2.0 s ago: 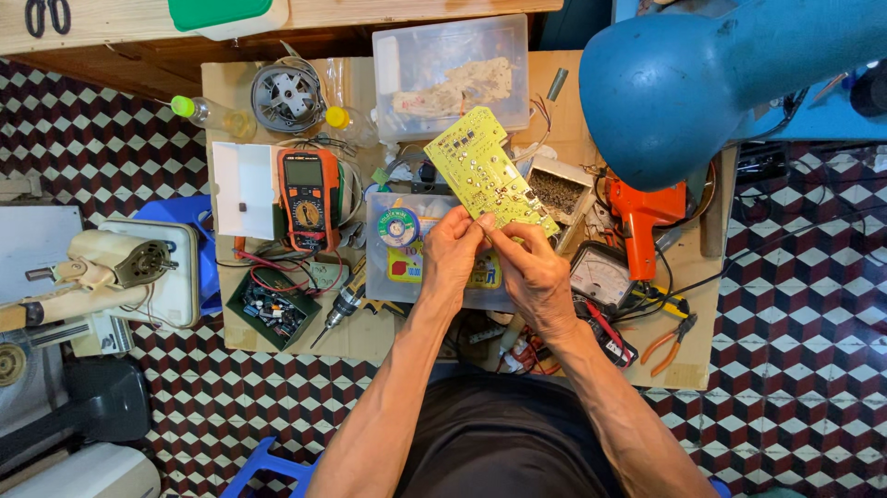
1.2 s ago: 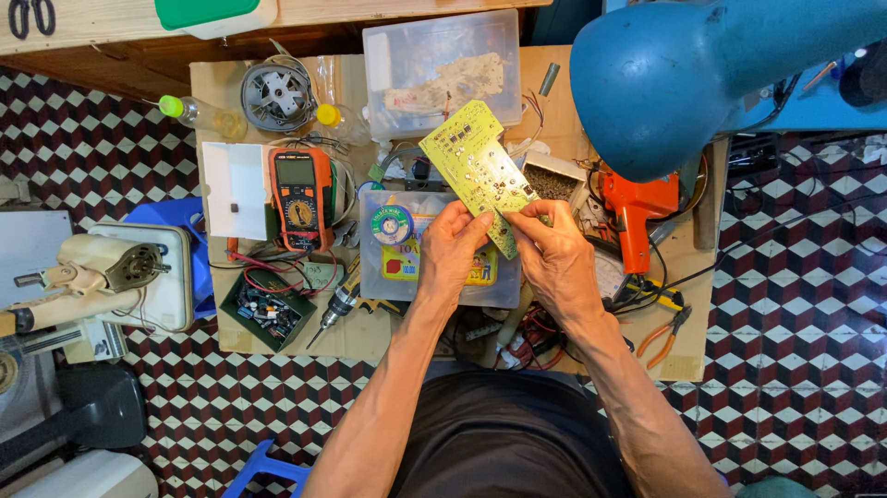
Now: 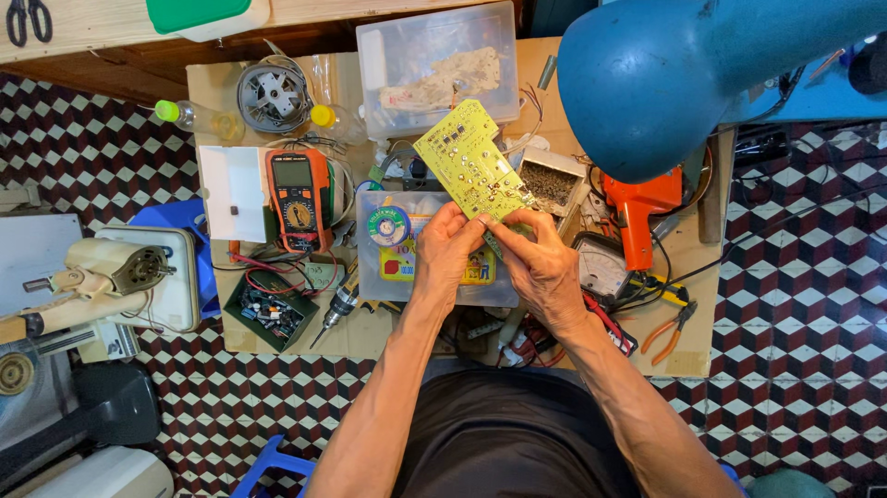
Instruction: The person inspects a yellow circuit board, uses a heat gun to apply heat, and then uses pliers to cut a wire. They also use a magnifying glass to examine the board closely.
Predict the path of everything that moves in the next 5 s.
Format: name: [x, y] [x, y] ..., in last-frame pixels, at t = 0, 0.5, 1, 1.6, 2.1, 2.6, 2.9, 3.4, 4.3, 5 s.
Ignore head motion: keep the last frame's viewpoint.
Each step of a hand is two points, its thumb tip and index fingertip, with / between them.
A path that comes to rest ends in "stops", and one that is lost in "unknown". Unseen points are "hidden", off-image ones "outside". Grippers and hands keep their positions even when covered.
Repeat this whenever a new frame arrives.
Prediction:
yellow circuit board: [475, 173] [493, 175] [541, 135] [534, 131] [535, 133] [533, 134] [536, 133] [534, 134] [535, 134] [549, 118]
left hand: [482, 218]/[483, 206] [497, 214]/[495, 197] [538, 186]/[544, 175] [533, 185]/[537, 173] [534, 185]/[540, 176] [534, 185]/[537, 174] [535, 185]/[541, 177] [533, 186]/[539, 175] [534, 185]/[539, 175] [539, 177]/[549, 161]
right hand: [500, 243]/[490, 220] [528, 206]/[520, 201] [589, 183]/[580, 182] [585, 180]/[582, 185] [588, 180]/[582, 183] [588, 180]/[577, 185] [588, 181]/[576, 185] [588, 182]/[572, 182] [587, 181]/[573, 179] [595, 176]/[595, 181]

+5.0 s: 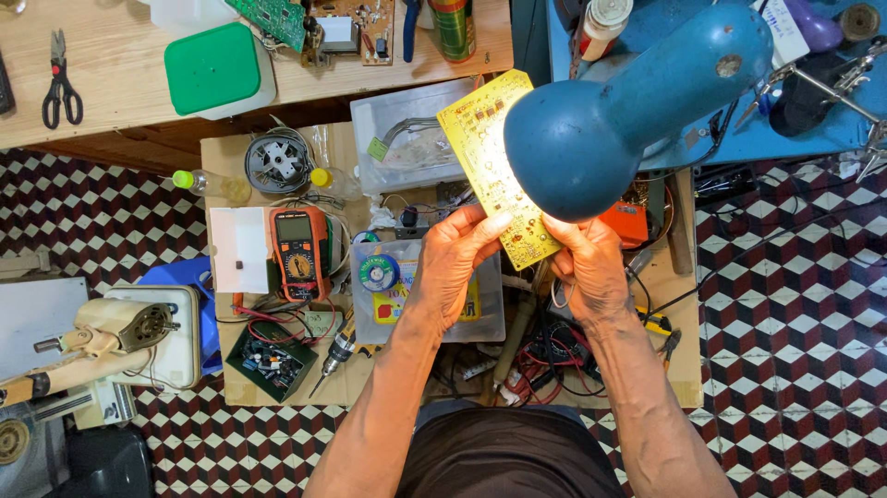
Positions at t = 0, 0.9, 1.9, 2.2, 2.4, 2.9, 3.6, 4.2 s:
yellow circuit board: [504, 169] [502, 167] [485, 184] [488, 182] [489, 183] [455, 219] [431, 249] [433, 251]
left hand: [499, 220]/[509, 205] [497, 216]/[505, 203] [474, 218]/[485, 212] [477, 223]/[487, 209] [477, 224]/[491, 209] [449, 247]/[461, 246] [428, 277]/[440, 278] [432, 280]/[443, 276]
right hand: [551, 217]/[551, 221] [549, 213]/[545, 215] [538, 222]/[520, 217] [540, 221]/[520, 213] [541, 221]/[519, 206] [504, 245]/[486, 247] [442, 311]/[471, 248] [449, 311]/[472, 251]

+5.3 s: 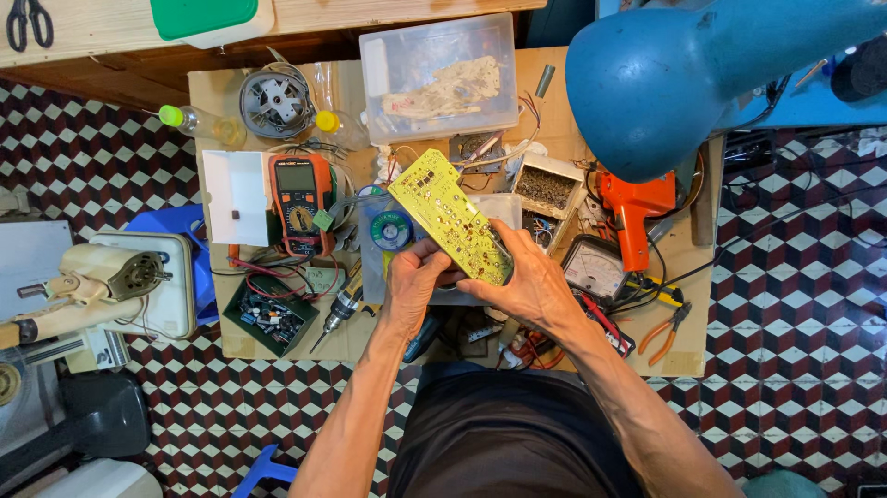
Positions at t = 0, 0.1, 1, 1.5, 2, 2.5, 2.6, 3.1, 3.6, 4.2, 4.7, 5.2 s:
yellow circuit board: [450, 219] [451, 219] [450, 218] [448, 224] [481, 213] [497, 211] [499, 211] [505, 216] [493, 225] [486, 226] stops
thin metal tweezers: hidden hidden hidden hidden hidden hidden hidden hidden hidden [541, 256] [513, 258] [507, 255]
left hand: [447, 252]/[456, 246] [448, 252]/[457, 246] [447, 251]/[454, 251] [449, 256]/[456, 251] [461, 246]/[465, 236] [500, 263]/[471, 213] [495, 259]/[473, 219] [500, 266]/[455, 213] [483, 257]/[477, 225] [493, 268]/[484, 226] [491, 263]/[483, 238] [487, 261]/[480, 234]
right hand: [463, 291]/[494, 217] [463, 290]/[495, 220] [463, 289]/[492, 217] [471, 290]/[494, 221] [495, 271]/[476, 269] [520, 249]/[494, 255] [526, 250]/[496, 257] [518, 260]/[512, 279] [485, 276]/[488, 280] [551, 269]/[534, 246] [530, 266]/[530, 262] [522, 258]/[522, 256]

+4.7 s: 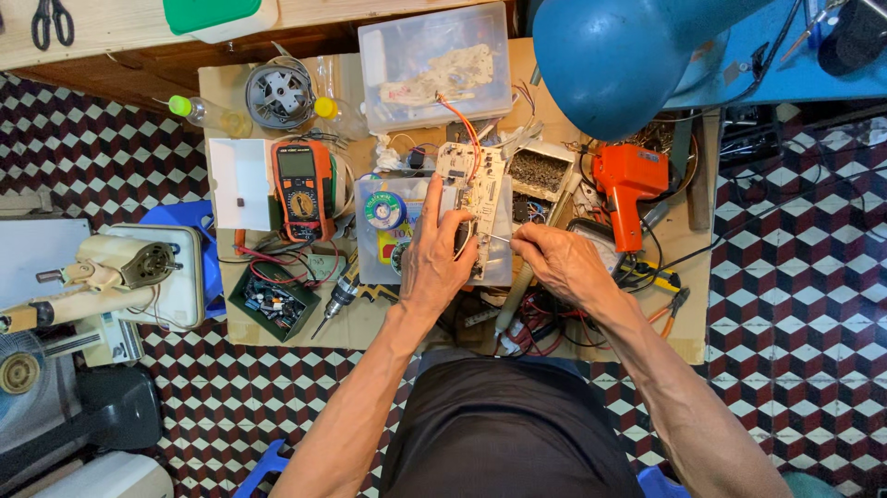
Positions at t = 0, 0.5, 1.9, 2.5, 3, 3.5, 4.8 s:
right hand: [514, 244]/[517, 242] [508, 238]/[509, 237] [495, 239]/[518, 237] [498, 242]/[522, 242] [498, 233]/[521, 241] [495, 231]/[519, 240] [502, 234]/[525, 242]

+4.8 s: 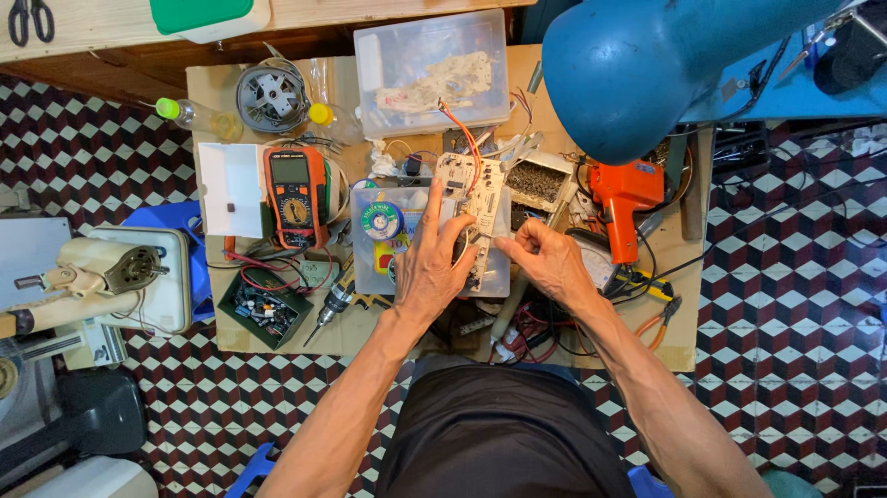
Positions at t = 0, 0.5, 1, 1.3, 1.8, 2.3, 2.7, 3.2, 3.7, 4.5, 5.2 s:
thin metal tweezers: [489, 237] [499, 234] [487, 235] [487, 238] [497, 264] [564, 263] [565, 292] [549, 283] [531, 310] hidden hidden
tiny electronic component: hidden hidden hidden hidden hidden [490, 231] [528, 207] [541, 203] [504, 200] [468, 218] [412, 236]
left hand: [476, 249]/[471, 220] [478, 268]/[441, 208] [437, 318]/[378, 272] [418, 318]/[365, 264] [417, 286]/[408, 242] [470, 247]/[485, 229] [506, 219]/[522, 199] [521, 209]/[528, 184] [490, 208]/[497, 193] [452, 224]/[461, 210] [401, 248]/[407, 231]
right hand: [502, 244]/[524, 252] [482, 242]/[499, 228] [474, 237]/[488, 229] [473, 240]/[486, 231] [490, 246]/[502, 236] [496, 249]/[515, 226] [544, 284]/[538, 286] [549, 306]/[546, 296] [531, 311]/[531, 299] [626, 336]/[607, 345] [536, 338]/[561, 347]

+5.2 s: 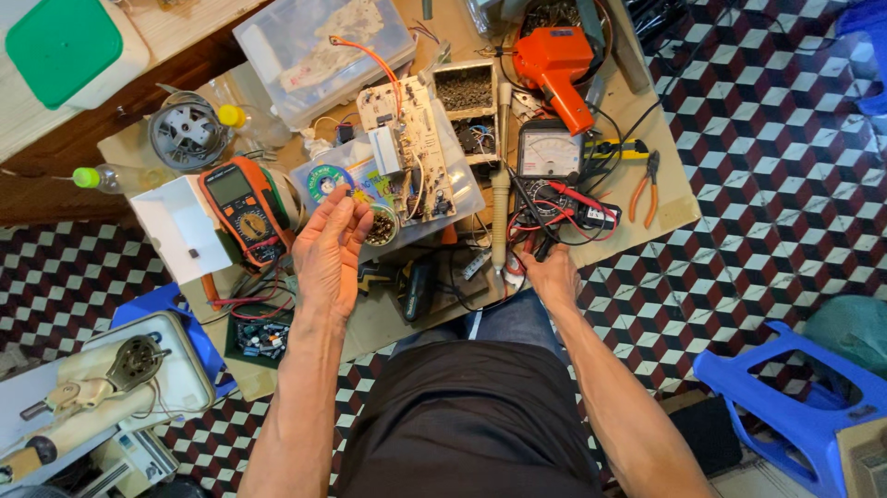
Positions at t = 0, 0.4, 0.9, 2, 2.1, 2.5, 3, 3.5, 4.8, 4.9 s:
orange soldering heat gun: [554, 66] [554, 66] [554, 66] [554, 66] [530, 60] [538, 30] [541, 22] stops
tiny electronic component: [349, 192] [264, 217] [244, 272] [433, 194] [441, 190] [451, 187] [454, 179] [445, 181] [441, 112] [445, 106]
left hand: [343, 206]/[344, 191] [264, 231]/[261, 217] [242, 287]/[241, 272] [432, 210]/[430, 194] [440, 206]/[437, 190] [449, 199]/[446, 186] [451, 193]/[448, 180] [444, 195]/[437, 183] [433, 124]/[433, 113] [440, 117]/[440, 106]
right hand: [521, 255]/[549, 255] [549, 256]/[585, 246] [434, 269]/[441, 257] [541, 93]/[556, 89] [527, 105]/[545, 93] [546, 68]/[551, 81] [530, 79]/[527, 83] [569, 97]/[559, 92] [609, 151]/[609, 160] [624, 159]/[623, 169]

